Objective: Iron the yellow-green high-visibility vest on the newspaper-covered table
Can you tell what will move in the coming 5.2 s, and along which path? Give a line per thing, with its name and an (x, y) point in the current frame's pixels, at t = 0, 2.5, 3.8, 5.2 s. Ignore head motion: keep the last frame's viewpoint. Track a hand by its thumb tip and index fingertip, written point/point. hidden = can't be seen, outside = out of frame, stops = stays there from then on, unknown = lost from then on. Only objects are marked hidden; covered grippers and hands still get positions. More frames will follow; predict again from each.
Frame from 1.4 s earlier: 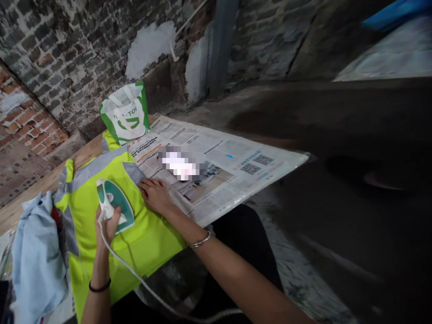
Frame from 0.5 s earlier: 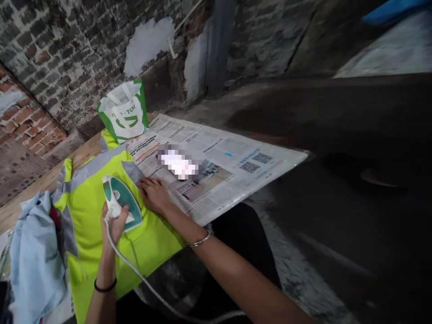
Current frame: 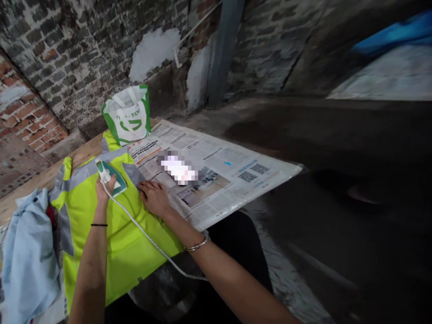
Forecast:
green and white corded iron: (111, 178) (93, 211) (109, 198) (103, 210)
left hand: (114, 176)/(111, 176) (95, 212)/(91, 209) (113, 197)/(109, 196) (105, 212)/(101, 209)

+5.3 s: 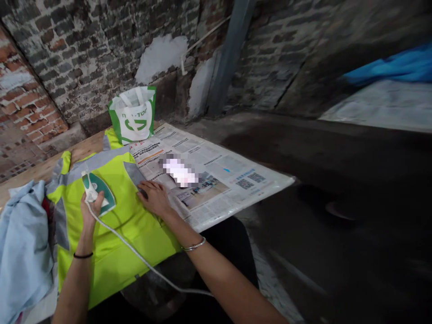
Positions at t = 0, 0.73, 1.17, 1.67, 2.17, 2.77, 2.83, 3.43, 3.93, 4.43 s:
green and white corded iron: (99, 193) (90, 208) (93, 202) (95, 195) (103, 206) (108, 185) (110, 191) (115, 183) (111, 212) (91, 204)
left hand: (101, 192)/(97, 192) (95, 206)/(89, 206) unknown
right hand: (139, 193)/(136, 187) (138, 192)/(136, 186) (138, 192)/(136, 186) (139, 193)/(136, 187) (139, 192)/(136, 187) (138, 192)/(135, 187) (138, 192)/(136, 187) (139, 193)/(137, 187) (141, 195)/(138, 190) (117, 201)/(118, 191)

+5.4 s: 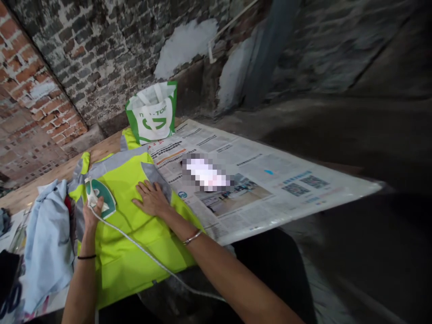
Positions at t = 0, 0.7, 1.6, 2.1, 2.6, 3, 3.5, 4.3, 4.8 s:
green and white corded iron: (100, 199) hidden (106, 205) (106, 197) (109, 193) (111, 197) (119, 190) (131, 180) (124, 196)
right hand: (133, 199)/(135, 187) (133, 199)/(136, 186) (134, 195)/(136, 187) (134, 196)/(136, 188) (138, 196)/(136, 187) (138, 195)/(136, 187) (152, 191)/(148, 182) stops

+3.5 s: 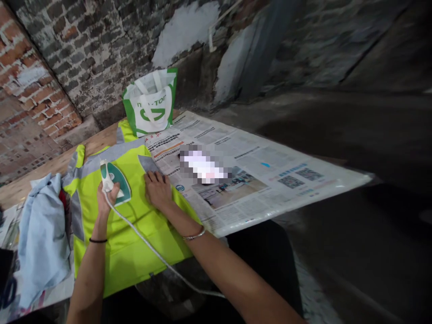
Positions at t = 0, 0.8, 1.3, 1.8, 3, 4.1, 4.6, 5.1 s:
green and white corded iron: (115, 184) (127, 174) (120, 190) hidden (114, 196) (127, 184) (121, 190) (106, 179)
left hand: (118, 183)/(114, 180) (130, 174)/(126, 172) (121, 195)/(117, 193) unknown

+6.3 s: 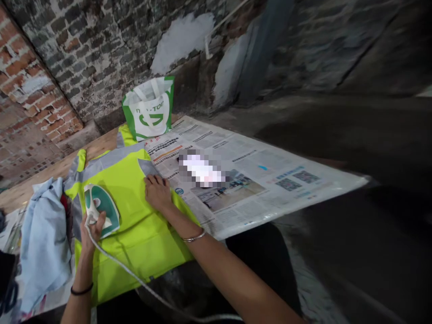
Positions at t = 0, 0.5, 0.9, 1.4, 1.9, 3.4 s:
green and white corded iron: (101, 211) (94, 195) (100, 211) (106, 204) (120, 202) (134, 195)
left hand: (103, 213)/(98, 207) (97, 194)/(94, 198) (102, 211)/(98, 210) (109, 204)/(105, 202) (124, 203)/(119, 202) (138, 199)/(132, 197)
right hand: (147, 187)/(144, 181) (147, 188)/(144, 181) (147, 186)/(143, 180) (149, 186)/(144, 179) (153, 186)/(147, 177) (151, 173)/(147, 178)

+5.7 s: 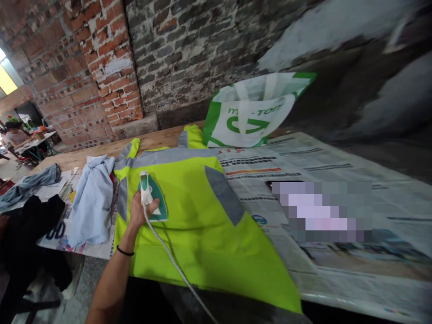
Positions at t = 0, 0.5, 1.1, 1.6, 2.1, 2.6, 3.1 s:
green and white corded iron: (152, 196) (152, 193) (162, 195) (160, 197) (161, 189) (167, 198) (167, 185)
left hand: (156, 200)/(151, 199) (156, 197)/(150, 195) (164, 207)/(156, 193) (145, 217)/(135, 206) (145, 217)/(135, 205) (144, 220)/(135, 208) (147, 225)/(140, 212)

